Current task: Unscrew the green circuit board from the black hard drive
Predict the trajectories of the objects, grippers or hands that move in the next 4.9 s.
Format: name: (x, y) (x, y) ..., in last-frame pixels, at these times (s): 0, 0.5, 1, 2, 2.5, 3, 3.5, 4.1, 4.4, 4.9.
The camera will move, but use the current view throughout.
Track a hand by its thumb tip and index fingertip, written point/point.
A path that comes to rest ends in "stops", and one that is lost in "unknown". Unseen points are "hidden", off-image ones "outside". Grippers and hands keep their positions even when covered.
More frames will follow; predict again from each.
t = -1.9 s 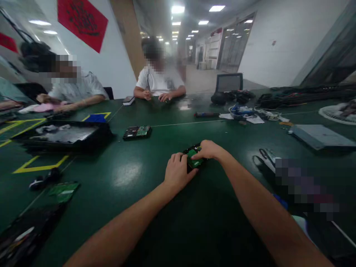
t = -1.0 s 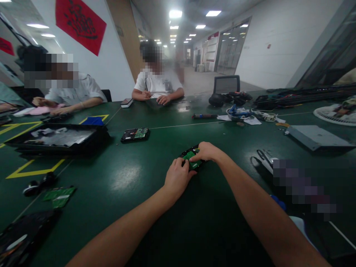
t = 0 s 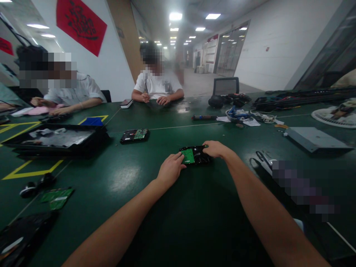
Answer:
black hard drive with green circuit board: (195, 156) (195, 158) (195, 161) (195, 161) (195, 161) (195, 162) (194, 161) (194, 161) (195, 160) (193, 163)
small yellow and black screwdriver: (206, 147) (206, 152) (208, 149) (212, 146) (209, 143) (201, 147) (201, 147) (200, 147) (206, 146) (221, 142)
left hand: (185, 164)/(185, 156) (191, 163)/(184, 156) (191, 155)/(187, 153) (193, 155)/(192, 147) (193, 156)/(192, 148) (192, 152)/(193, 150) (187, 151)/(191, 149) (189, 148)/(192, 149) (186, 148)/(190, 146) (185, 171)/(186, 151)
right hand: (204, 150)/(203, 147) (207, 158)/(209, 161) (203, 163)/(210, 167) (210, 149)/(210, 149) (205, 145)/(206, 146) (198, 151)/(199, 151) (198, 150)/(199, 150) (197, 149)/(197, 149) (205, 154)/(206, 152) (219, 151)/(218, 151)

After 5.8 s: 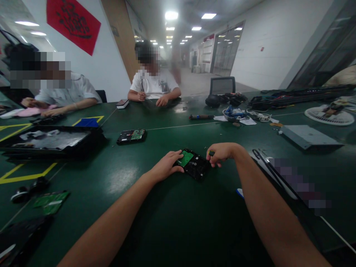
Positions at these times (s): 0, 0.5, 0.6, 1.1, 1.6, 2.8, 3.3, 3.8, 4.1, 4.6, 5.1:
small yellow and black screwdriver: (211, 154) (210, 151) (210, 151) (210, 151) (211, 151) (210, 151) (211, 151) (211, 151) (211, 152) (211, 153) (209, 147)
left hand: (184, 170)/(185, 155) (185, 169)/(185, 154) (185, 170)/(185, 154) (181, 159)/(184, 154) (184, 164)/(184, 154) (184, 164)/(185, 154) (184, 164)/(185, 153) (184, 168)/(185, 155) (184, 168)/(185, 155) (183, 167)/(184, 153) (188, 165)/(182, 156)
right hand: (214, 163)/(208, 161) (209, 161)/(208, 159) (209, 161)/(208, 160) (209, 160)/(208, 159) (209, 161)/(209, 159) (210, 160)/(210, 160) (209, 161)/(207, 160) (209, 161)/(209, 159) (208, 162)/(208, 160) (209, 163)/(208, 160) (206, 154)/(205, 153)

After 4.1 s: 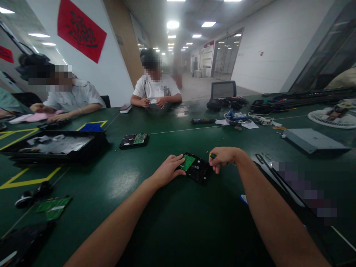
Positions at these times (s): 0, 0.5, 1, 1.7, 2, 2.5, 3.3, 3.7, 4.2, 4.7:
black hard drive with green circuit board: (195, 167) (195, 168) (193, 162) (192, 160) (191, 160) (191, 160) (189, 160) (189, 160) (188, 160) (191, 157)
small yellow and black screwdriver: (213, 156) (213, 157) (211, 151) (208, 151) (217, 145) (216, 147) (209, 150) (208, 150) (206, 150) (207, 136)
left hand: (186, 172)/(187, 159) (185, 171)/(186, 158) (190, 170)/(184, 160) (176, 164)/(180, 162) (175, 166)/(180, 163) (181, 169)/(180, 166) (189, 175)/(184, 172) (186, 172)/(184, 171) (189, 174)/(191, 158) (194, 171)/(193, 155)
right hand: (211, 167)/(211, 164) (211, 168)/(211, 164) (208, 158)/(207, 157) (206, 159)/(206, 160) (213, 154)/(215, 155) (212, 153)/(214, 154) (199, 154)/(204, 157) (198, 151)/(201, 155) (197, 151)/(197, 151) (203, 134)/(204, 126)

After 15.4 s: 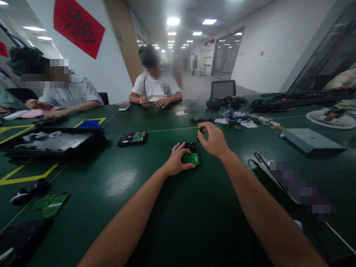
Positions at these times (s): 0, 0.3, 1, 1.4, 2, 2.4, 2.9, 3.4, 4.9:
small yellow and black screwdriver: (199, 134) (198, 136) (198, 135) (199, 135) (200, 133) (199, 134) (199, 135) (214, 145) (210, 145)
right hand: (199, 133)/(198, 126) (199, 132)/(198, 128) (199, 133)/(197, 127) (200, 132)/(198, 127) (200, 131)/(199, 127) (198, 133)/(197, 127) (196, 133)/(198, 128) (212, 147)/(212, 147) (207, 150)/(206, 148)

